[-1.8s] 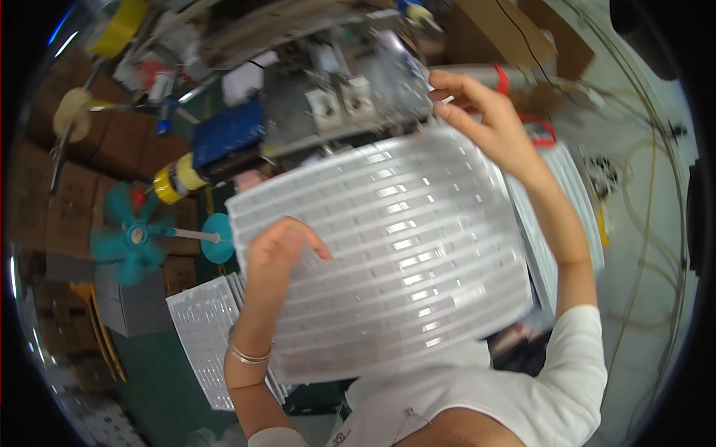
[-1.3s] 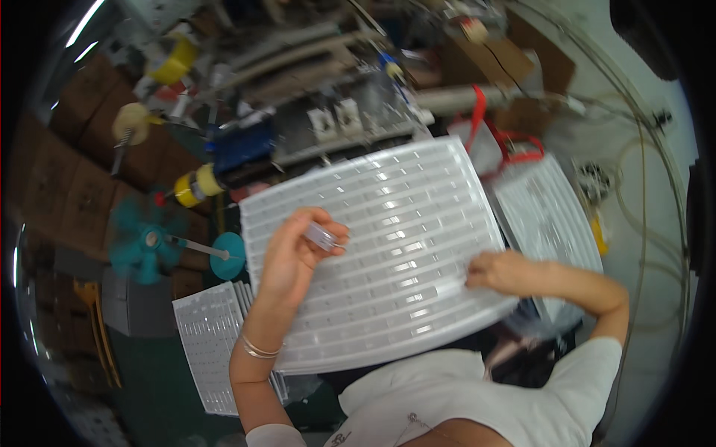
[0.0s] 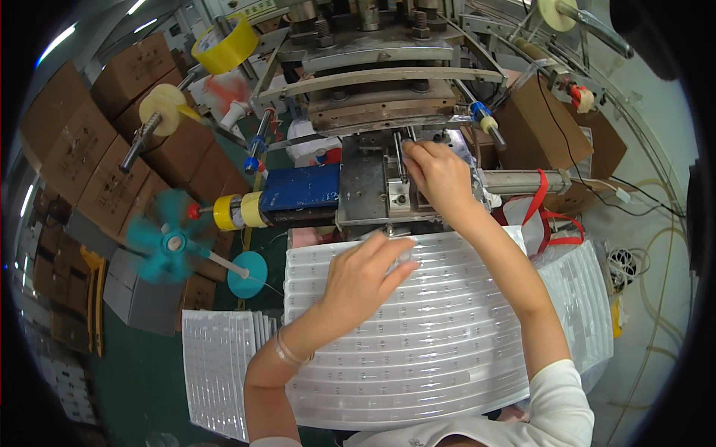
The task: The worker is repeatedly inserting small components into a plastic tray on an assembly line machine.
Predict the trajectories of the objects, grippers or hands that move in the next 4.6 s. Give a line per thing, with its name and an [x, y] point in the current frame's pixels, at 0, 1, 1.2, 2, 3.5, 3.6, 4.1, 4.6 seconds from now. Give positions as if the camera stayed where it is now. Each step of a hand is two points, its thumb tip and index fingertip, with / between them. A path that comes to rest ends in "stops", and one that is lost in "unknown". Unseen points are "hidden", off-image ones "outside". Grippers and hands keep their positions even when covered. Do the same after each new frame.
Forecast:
small clear plastic tube: [401, 253] [498, 385] hidden hidden hidden hidden hidden hidden
small clear plastic tube: [407, 146] [461, 227] [461, 227] [395, 155] hidden hidden hidden hidden
small clear plastic tube: hidden [511, 357] [537, 323] [445, 182] [391, 169] stops
left hand: [406, 263]/[404, 245] [479, 379]/[488, 357] [468, 376]/[481, 358] [395, 180]/[391, 158] [504, 362]/[520, 353] [513, 359]/[529, 349] [406, 365]/[415, 347] [255, 339]/[251, 325]
right hand: [404, 166]/[404, 152] [517, 360]/[512, 354] [528, 328]/[525, 318] [446, 199]/[441, 182] [583, 292]/[581, 284] [580, 296]/[579, 286] [475, 339]/[472, 327] [321, 400]/[309, 396]

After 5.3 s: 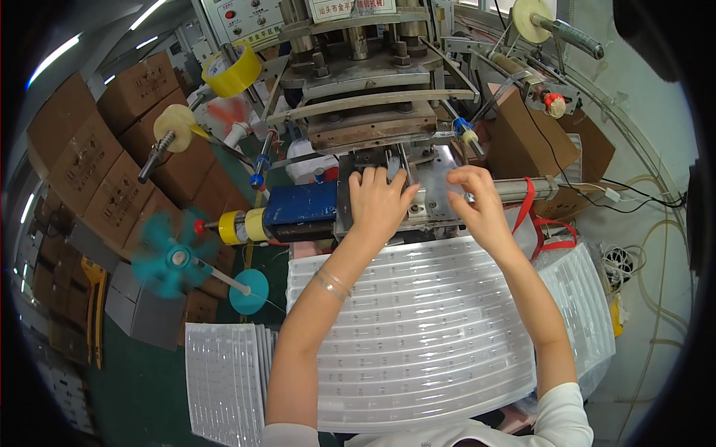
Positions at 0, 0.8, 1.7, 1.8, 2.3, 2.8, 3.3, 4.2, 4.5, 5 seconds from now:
small clear plastic tube: [394, 167] [231, 405] hidden hidden hidden hidden hidden hidden hidden hidden
small clear plastic tube: [451, 182] [355, 203] [355, 203] [355, 203] [392, 192] [260, 336] [301, 410] hidden hidden hidden
small clear plastic tube: hidden hidden [417, 299] [447, 274] [420, 179] [378, 188] [378, 188] [378, 188] [392, 167] [262, 328]
small clear plastic tube: hidden hidden hidden hidden hidden hidden [343, 407] [446, 242] [420, 175] [381, 183]
left hand: [410, 191]/[403, 171] [220, 401]/[232, 392] [308, 343]/[312, 326] [345, 303]/[341, 279] [395, 208]/[390, 189] [273, 343]/[264, 327] [317, 410]/[315, 393] [365, 267]/[355, 239] [399, 185]/[390, 168] [282, 323]/[281, 314]
right hand: [448, 194]/[448, 177] [362, 336]/[341, 331] [416, 305]/[407, 279] [451, 275]/[447, 252] [426, 196]/[423, 177] [423, 200]/[426, 169] [376, 400]/[356, 399] [448, 248]/[444, 229] [425, 188]/[427, 173] [425, 198]/[429, 166]

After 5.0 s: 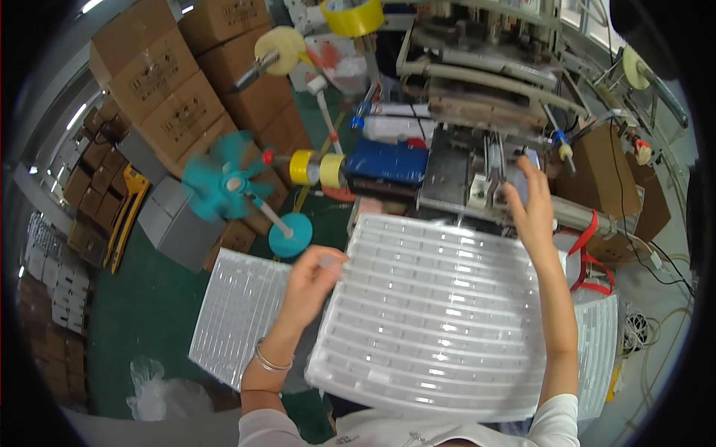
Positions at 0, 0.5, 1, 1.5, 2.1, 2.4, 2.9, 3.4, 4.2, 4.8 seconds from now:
small clear plastic tube: [330, 263] [357, 377] hidden hidden hidden hidden hidden hidden hidden hidden
small clear plastic tube: [494, 151] [494, 151] [494, 151] [494, 151] [422, 246] [364, 347] [382, 383] hidden hidden hidden
small clear plastic tube: hidden [397, 362] [443, 277] [523, 198] [491, 152] [491, 152] [491, 152] [491, 152] [467, 201] [374, 305]
small clear plastic tube: hidden hidden hidden hidden hidden hidden [420, 364] [531, 275] [487, 147] [461, 145]
left hand: [341, 266]/[342, 256] [347, 378]/[370, 362] [361, 351]/[377, 338] [477, 186]/[473, 159] [406, 272]/[414, 240] [367, 351]/[364, 334] [380, 374]/[389, 357] [396, 370]/[409, 351] [466, 213]/[473, 193] [343, 286]/[369, 287]
right hand: [508, 186]/[520, 158] [418, 371]/[397, 361] [436, 305]/[436, 287] [522, 213]/[521, 194] [496, 166]/[502, 147] [481, 294]/[479, 276] [435, 374]/[428, 365] [526, 286]/[530, 276] [492, 161]/[497, 148] [460, 377]/[450, 367]

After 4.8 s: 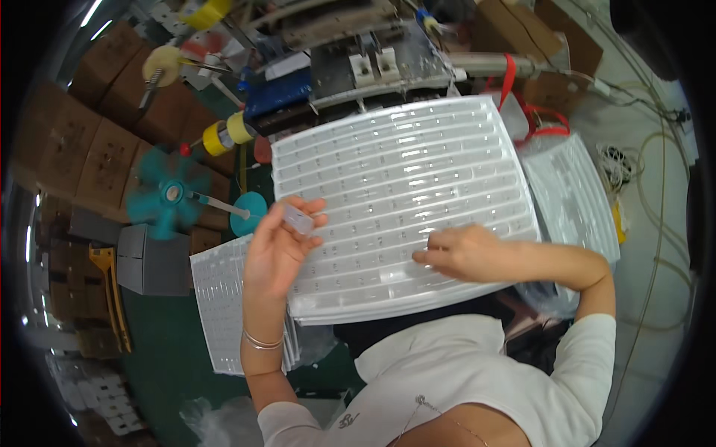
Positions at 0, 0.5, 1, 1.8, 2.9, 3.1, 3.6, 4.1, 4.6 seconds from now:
small clear plastic tube: [296, 219] [344, 215] hidden hidden hidden hidden hidden hidden hidden
small clear plastic tube: [368, 45] [368, 45] [368, 45] [356, 185] hidden hidden hidden hidden hidden
small clear plastic tube: [422, 260] [412, 240] [415, 74] [328, 53] [328, 53] [328, 53] [353, 58] [345, 198] [342, 235]
small clear plastic tube: hidden hidden hidden hidden [445, 131] [436, 105] [371, 44] stops
left hand: [262, 216]/[286, 206] [345, 219]/[358, 206] [347, 85]/[337, 63] [363, 233]/[362, 203] [409, 272]/[421, 244] [367, 168]/[361, 140] [365, 86]/[362, 71] [342, 212]/[343, 196] [309, 210]/[336, 198]
right hand: [436, 262]/[418, 255] [430, 251]/[415, 243] [420, 92]/[412, 81] [390, 64]/[390, 42] [449, 132]/[452, 126] [438, 107]/[438, 102] [375, 51]/[378, 40] [411, 72]/[413, 48] [470, 266]/[454, 262]

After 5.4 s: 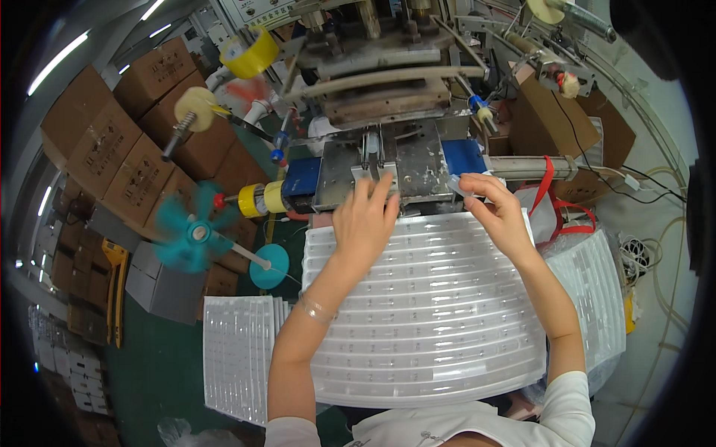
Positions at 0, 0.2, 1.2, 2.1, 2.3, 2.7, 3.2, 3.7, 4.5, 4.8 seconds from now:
small clear plastic tube: [459, 187] [447, 169] [393, 156] [393, 156] [393, 156] [407, 170] [366, 291] [441, 392] hidden hidden
small clear plastic tube: hidden hidden [476, 364] [535, 244] [503, 209] [410, 143] [396, 140] [396, 140] [396, 140] [402, 174]
small clear plastic tube: hidden hidden hidden hidden hidden hidden hidden [506, 353] [452, 181] [419, 149]
left hand: [394, 199]/[389, 180] [406, 161]/[394, 143] [437, 392]/[452, 378] [454, 363]/[466, 334] [423, 221]/[418, 194] [403, 191]/[402, 171] [366, 296]/[362, 279] [399, 331]/[417, 335] [398, 172]/[390, 155] [411, 182]/[407, 164]
right hand: [467, 201]/[461, 184] [451, 185]/[450, 167] [489, 374]/[480, 367] [533, 260]/[530, 244] [512, 228]/[512, 207] [420, 153]/[422, 139] [511, 206]/[514, 205] [515, 360]/[503, 354] [458, 196]/[456, 180] [425, 161]/[426, 146]

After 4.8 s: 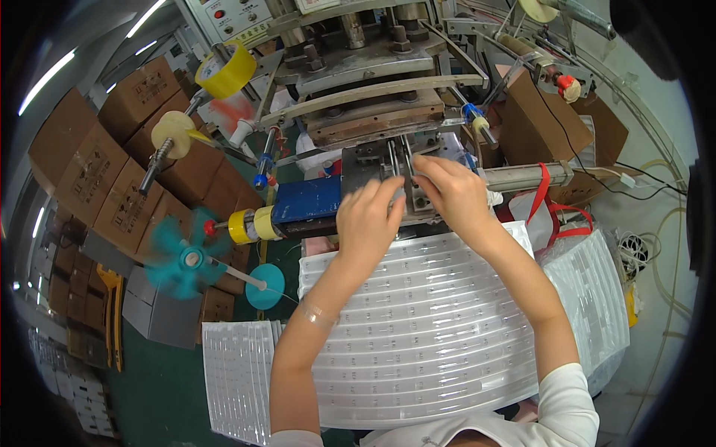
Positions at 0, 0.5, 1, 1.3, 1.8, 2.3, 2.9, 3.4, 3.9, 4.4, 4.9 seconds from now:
small clear plastic tube: [396, 192] [456, 260] [504, 322] [525, 351] hidden hidden hidden hidden hidden hidden hidden
small clear plastic tube: [413, 167] [398, 165] [398, 165] [398, 165] [398, 165] [399, 174] hidden hidden hidden hidden hidden
small clear plastic tube: hidden hidden [529, 357] [545, 347] [545, 258] [410, 164] [405, 158] [405, 158] [405, 158] [395, 154] [332, 297]
small clear plastic tube: hidden hidden hidden hidden hidden hidden hidden hidden [329, 405] [460, 219] [412, 156]
left hand: [406, 203]/[400, 184] [481, 379]/[487, 369] [491, 379]/[502, 371] [512, 373]/[520, 365] [493, 348]/[501, 325] [407, 196]/[403, 176] [514, 355]/[521, 342] [474, 414]/[483, 400] [290, 335]/[286, 317] [421, 178]/[406, 156] [334, 302]/[333, 285]
right hand: [419, 178]/[420, 163] [445, 223]/[455, 191] [534, 365]/[527, 362] [545, 354]/[542, 345] [544, 269]/[540, 252] [417, 176]/[417, 160] [541, 243]/[541, 224] [480, 348]/[474, 337] [342, 414]/[328, 408] [455, 231]/[460, 218] [415, 170]/[418, 154]

